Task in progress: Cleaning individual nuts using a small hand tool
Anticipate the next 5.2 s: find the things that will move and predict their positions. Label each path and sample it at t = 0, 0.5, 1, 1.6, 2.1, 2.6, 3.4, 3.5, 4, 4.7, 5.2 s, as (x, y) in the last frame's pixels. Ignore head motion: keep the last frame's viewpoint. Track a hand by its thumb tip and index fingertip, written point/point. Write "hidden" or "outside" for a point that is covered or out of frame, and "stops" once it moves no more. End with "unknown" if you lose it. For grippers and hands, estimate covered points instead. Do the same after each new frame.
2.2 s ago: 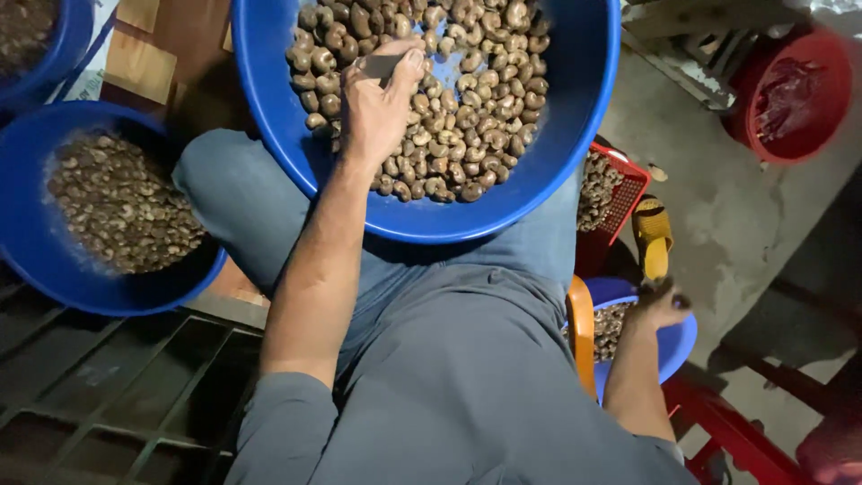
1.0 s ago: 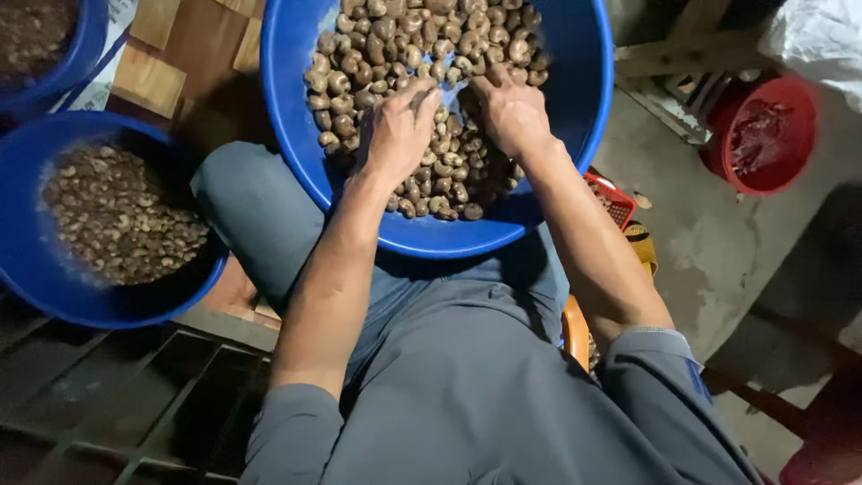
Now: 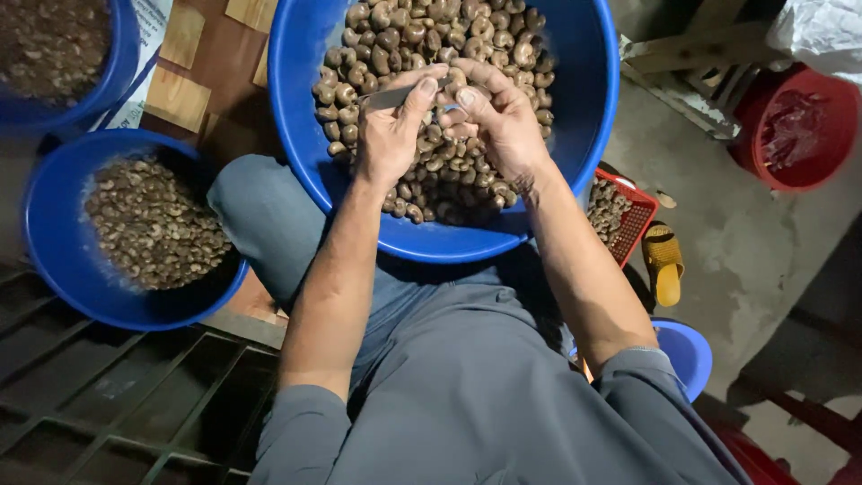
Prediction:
right hand: (464, 96)/(456, 65) (455, 104)/(454, 66) (445, 109)/(456, 67) (446, 111)/(458, 74) (444, 110)/(459, 78) (440, 115)/(458, 86) (454, 103)/(450, 78) (455, 103)/(452, 74) (461, 99)/(453, 66) (457, 104)/(449, 73) (453, 105)/(446, 75)

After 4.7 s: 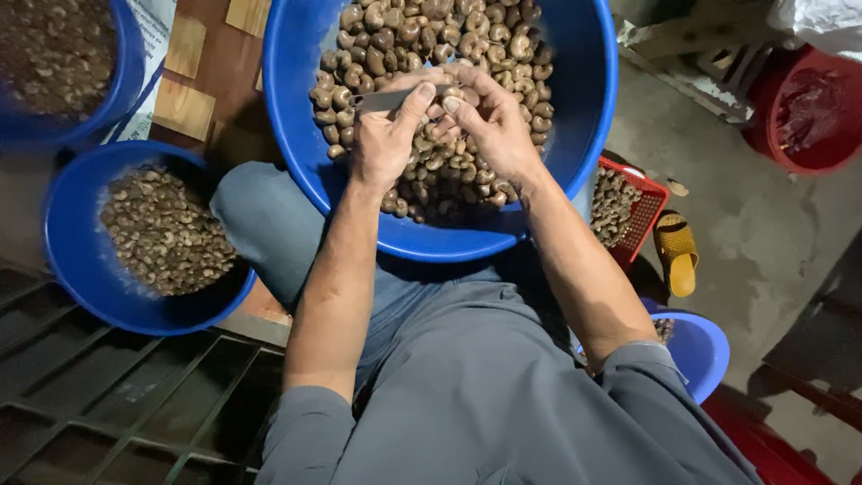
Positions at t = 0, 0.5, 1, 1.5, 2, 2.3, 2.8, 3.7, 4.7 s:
left hand: (425, 89)/(438, 77) (424, 89)/(434, 77) (420, 86)/(432, 77) (420, 87)/(432, 76) (423, 87)/(433, 80) (426, 89)/(436, 79) (422, 88)/(432, 80) (414, 86)/(425, 77) (407, 84)/(412, 69)
right hand: (448, 102)/(440, 70) (444, 103)/(437, 73) (443, 104)/(435, 72) (442, 104)/(435, 72) (440, 106)/(437, 78) (441, 106)/(439, 82) (446, 107)/(444, 92) (443, 111)/(455, 113) (656, 233)/(651, 240)

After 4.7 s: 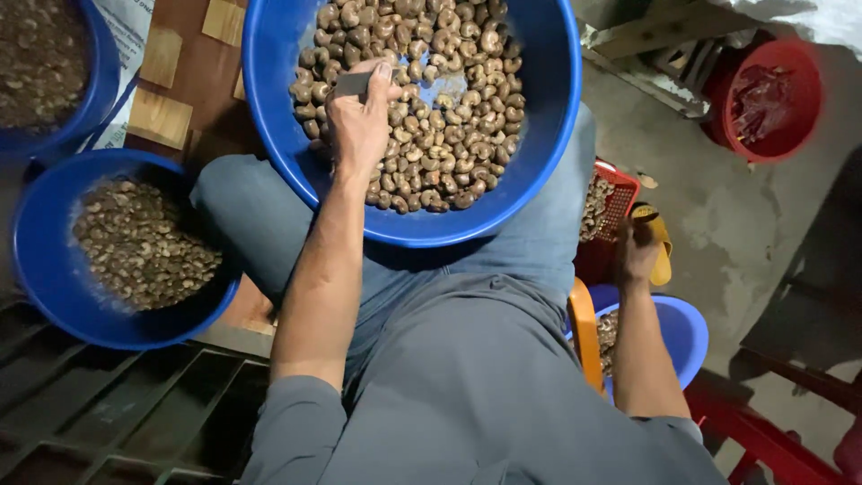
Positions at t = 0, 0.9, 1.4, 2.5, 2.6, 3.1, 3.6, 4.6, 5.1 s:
small flat metal blade: (354, 84) (375, 92) (374, 93) (365, 90) (363, 88) (359, 86) (352, 85) (359, 86) (361, 89)
left hand: (383, 72)/(387, 59) (398, 83)/(406, 77) (401, 85)/(406, 78) (395, 73)/(401, 65) (399, 71)/(405, 62) (391, 69)/(401, 59) (387, 68)/(393, 56) (393, 67)/(401, 53) (395, 69)/(405, 55)
right hand: (629, 216)/(624, 223) (664, 207)/(684, 198) (487, 54)/(483, 33) (410, 83)/(403, 66) (410, 83)/(404, 61) (408, 86)/(410, 57) (404, 85)/(414, 59) (418, 67)/(404, 61) (425, 63)/(408, 63)

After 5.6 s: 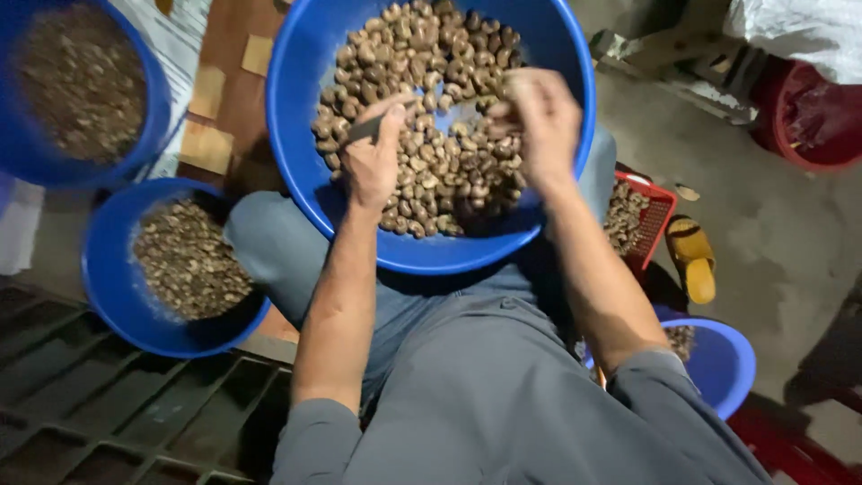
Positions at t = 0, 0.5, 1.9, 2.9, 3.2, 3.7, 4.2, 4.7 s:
brown cashew nut: hidden hidden (451, 85) (420, 113) (419, 114) (421, 116) (418, 117) (426, 118)
left hand: (395, 110)/(408, 100) (401, 115)/(408, 104) (402, 118)/(408, 101) (401, 110)/(410, 101) (400, 115)/(410, 105) (404, 116)/(412, 105) (401, 112)/(409, 102) (413, 120)/(419, 109)
right hand: (517, 86)/(509, 79) (702, 313)/(697, 323) (460, 88)/(463, 81) (417, 129)/(423, 95) (415, 131)/(429, 98) (412, 134)/(429, 103) (414, 129)/(423, 105) (428, 115)/(413, 106)

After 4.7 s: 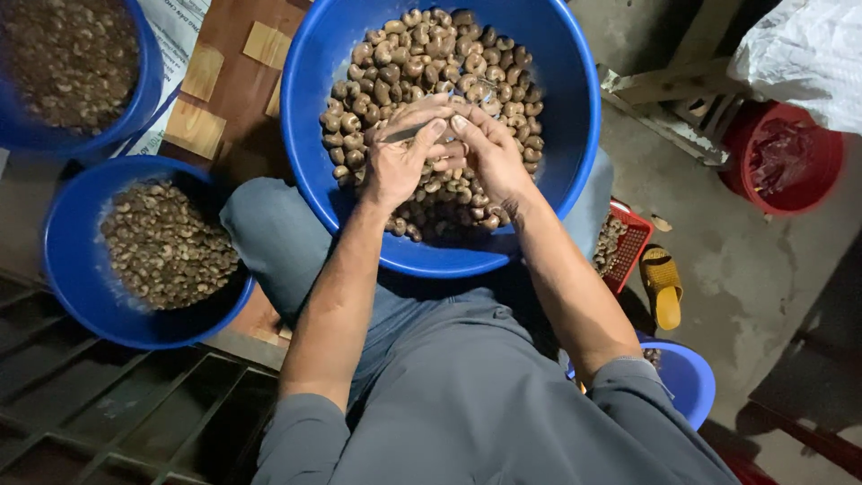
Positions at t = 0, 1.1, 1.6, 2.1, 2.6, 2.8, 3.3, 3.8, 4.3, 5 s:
small flat metal blade: (403, 133) (385, 119) (393, 123) (386, 124) (391, 123) (396, 124) (388, 124) (389, 128) (391, 126) (398, 129)
brown cashew nut: hidden hidden hidden hidden (457, 99) (441, 114) (440, 116) (449, 114) (443, 119) (444, 128)
left hand: (448, 123)/(454, 114) (414, 109)/(424, 101) (423, 115)/(433, 104) (421, 119)/(426, 106) (418, 116)/(429, 105) (425, 115)/(436, 105) (425, 117)/(436, 105) (431, 120)/(439, 106) stops
right hand: (455, 121)/(439, 111) (685, 234)/(679, 235) (649, 340)/(666, 343) (516, 118)/(511, 94) (459, 107)/(459, 100) (448, 112)/(438, 98) (437, 128)/(441, 99) (453, 125)/(445, 91) (442, 128)/(444, 101) (444, 124)/(437, 107)

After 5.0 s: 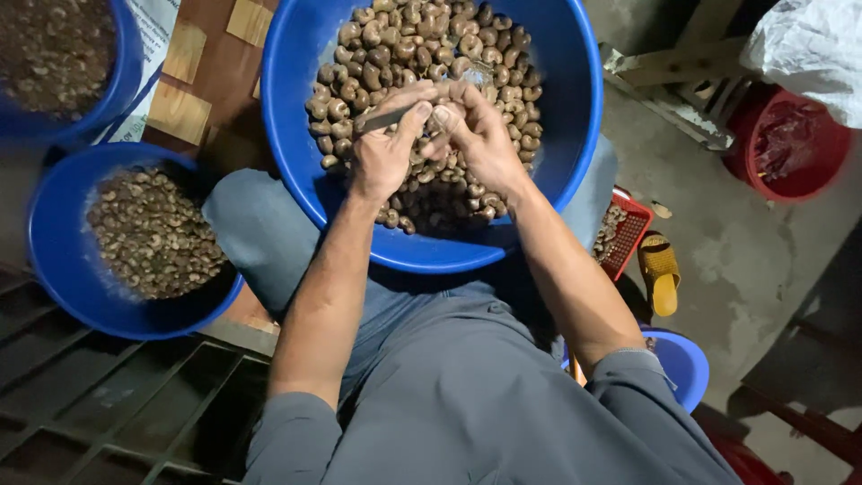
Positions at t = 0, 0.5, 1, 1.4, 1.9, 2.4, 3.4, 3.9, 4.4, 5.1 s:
small flat metal blade: (387, 119) (384, 119) (378, 114) (377, 118) (384, 114) (379, 109) (367, 111) stops
brown cashew nut: (436, 117) (444, 97) hidden hidden hidden hidden hidden hidden hidden hidden
left hand: (424, 107)/(432, 92) (423, 108)/(433, 94) (407, 101)/(418, 92) (409, 108)/(417, 97) (411, 104)/(421, 93) (402, 98)/(413, 86) (403, 88)/(408, 77) (403, 90)/(414, 76) stops
right hand: (436, 113)/(429, 94) (448, 109)/(437, 97) (709, 248)/(705, 252) (642, 349)/(638, 359) (619, 163)/(619, 154) (437, 59)/(420, 23) (428, 81)/(427, 67) (426, 99)/(424, 79) (426, 104)/(432, 84) (432, 99)/(436, 81)

